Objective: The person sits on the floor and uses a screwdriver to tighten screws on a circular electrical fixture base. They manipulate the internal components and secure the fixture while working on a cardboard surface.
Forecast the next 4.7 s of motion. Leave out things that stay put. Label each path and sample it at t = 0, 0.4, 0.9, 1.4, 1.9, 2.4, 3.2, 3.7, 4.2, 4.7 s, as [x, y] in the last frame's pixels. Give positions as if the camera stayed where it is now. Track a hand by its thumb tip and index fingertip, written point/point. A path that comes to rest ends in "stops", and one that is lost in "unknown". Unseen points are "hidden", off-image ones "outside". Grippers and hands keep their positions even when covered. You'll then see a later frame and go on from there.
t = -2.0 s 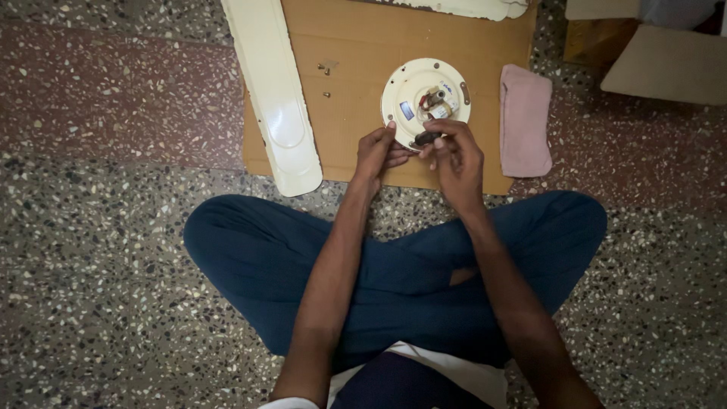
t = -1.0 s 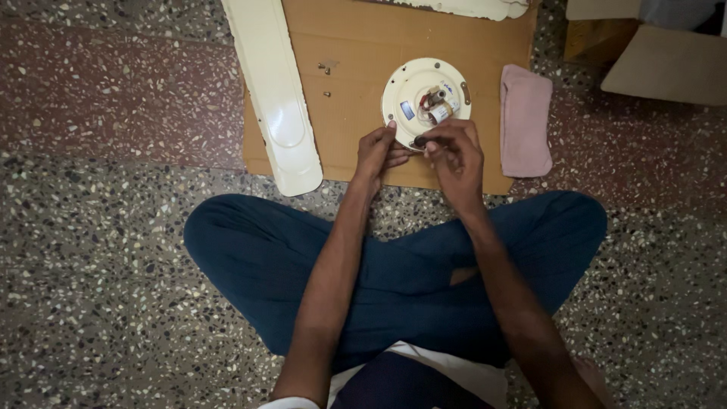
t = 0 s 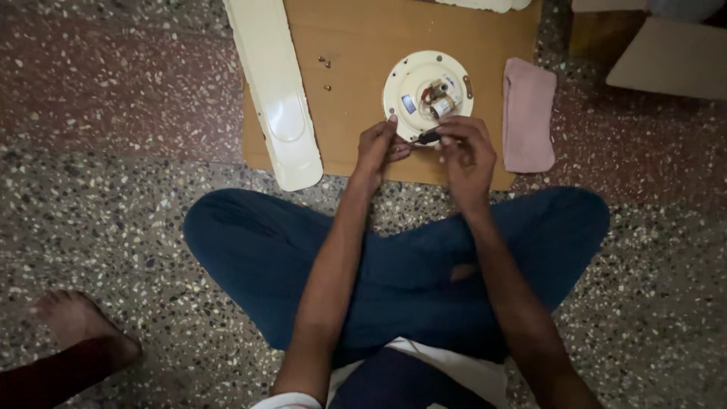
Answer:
black-handled screwdriver: [428, 137] [452, 140] [511, 148] [493, 149] [486, 153] [481, 159] [484, 157] [485, 164] stops
small metal screw: [412, 140] [399, 124] [381, 103] [370, 130] [358, 128] [349, 84] hidden hidden hidden hidden
left hand: [392, 118]/[402, 132] [380, 119]/[395, 128] [371, 119]/[372, 101] [368, 122]/[364, 125] [350, 124]/[353, 123] [348, 93]/[340, 89] [391, 163]/[393, 162] [320, 105]/[317, 90] [304, 91]/[304, 86] [341, 89]/[331, 86]
right hand: [446, 139]/[441, 133] [475, 138]/[475, 130] [538, 146]/[545, 140] [522, 145]/[523, 135] [515, 149]/[511, 140] [509, 153]/[506, 144] [512, 152]/[505, 146] [514, 158]/[507, 155] stops

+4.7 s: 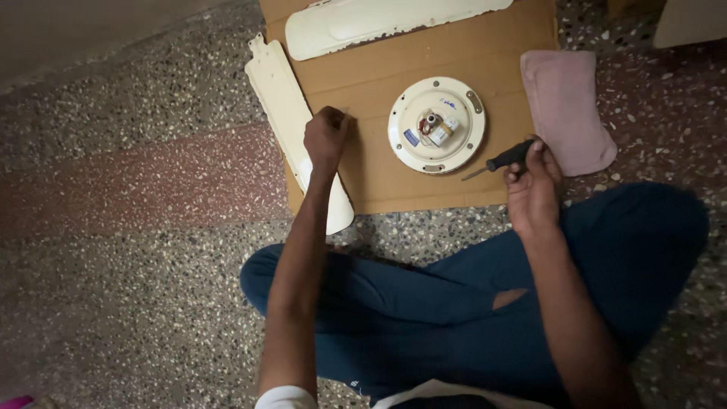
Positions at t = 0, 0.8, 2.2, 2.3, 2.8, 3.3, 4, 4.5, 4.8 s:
small flat oblong spacer plate: [433, 168] [433, 168] [433, 168] [433, 168] [433, 168] [433, 168] [428, 165] [428, 169] [394, 158]
left hand: [347, 117]/[339, 117] [349, 127]/[342, 126] [332, 126]/[323, 112] [333, 125]/[328, 112] [335, 125]/[329, 111] [341, 125]/[331, 110] [427, 187]/[438, 161] [427, 188]/[432, 168] [424, 184]/[424, 168]

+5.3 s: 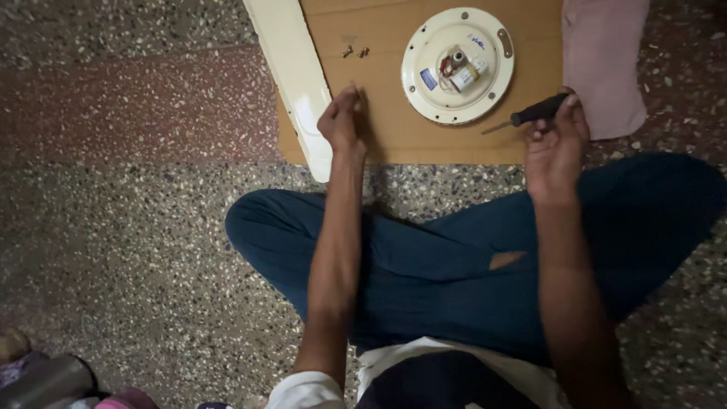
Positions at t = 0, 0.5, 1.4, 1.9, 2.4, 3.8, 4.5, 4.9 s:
black-handled screwdriver: [529, 115] [525, 116] [526, 113] [521, 137] [503, 139] hidden [554, 116] [545, 89]
round cream fan motor housing: [458, 65] [458, 65] [458, 65] [458, 65] [459, 71] [453, 82] [475, 51] [475, 51]
small flat oblong spacer plate: [353, 87] [347, 73] [330, 32] stops
left hand: [351, 93]/[352, 90] [346, 90]/[341, 81] [425, 120]/[426, 125] [440, 70]/[432, 46] [452, 70]/[453, 59] [448, 78]/[452, 66] [415, 108]/[441, 103] [446, 90]/[452, 89]
right hand: [572, 99]/[562, 94] [565, 100]/[555, 94] [572, 100]/[558, 95] [531, 105]/[524, 105] [497, 110]/[492, 94] [479, 128]/[469, 134] [570, 107]/[572, 83] [570, 76]/[586, 65]

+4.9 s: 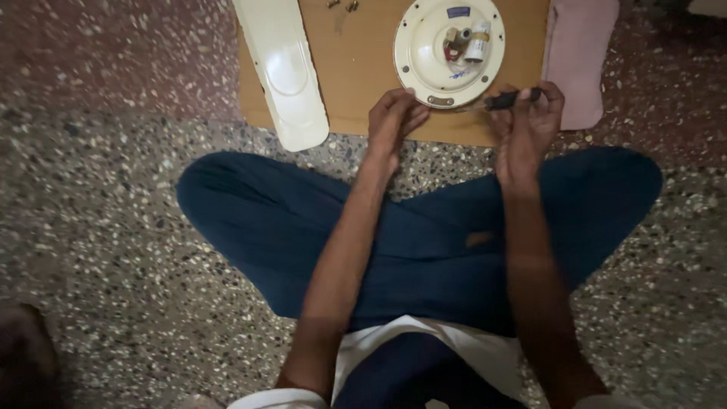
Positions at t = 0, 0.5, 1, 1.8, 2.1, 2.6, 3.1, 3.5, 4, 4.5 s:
black-handled screwdriver: [501, 102] [484, 94] [462, 116] [442, 120] [439, 117] [437, 115] stops
left hand: [408, 94]/[413, 93] [419, 105]/[419, 99] [421, 117]/[423, 113] stops
right hand: [524, 93]/[536, 83] [484, 95]/[531, 83] [453, 120]/[495, 112] [429, 125]/[457, 110] [428, 124]/[450, 105] [435, 121]/[444, 97] [435, 121]/[454, 107] [440, 121]/[459, 108] [443, 115]/[457, 103] [439, 116]/[452, 104]

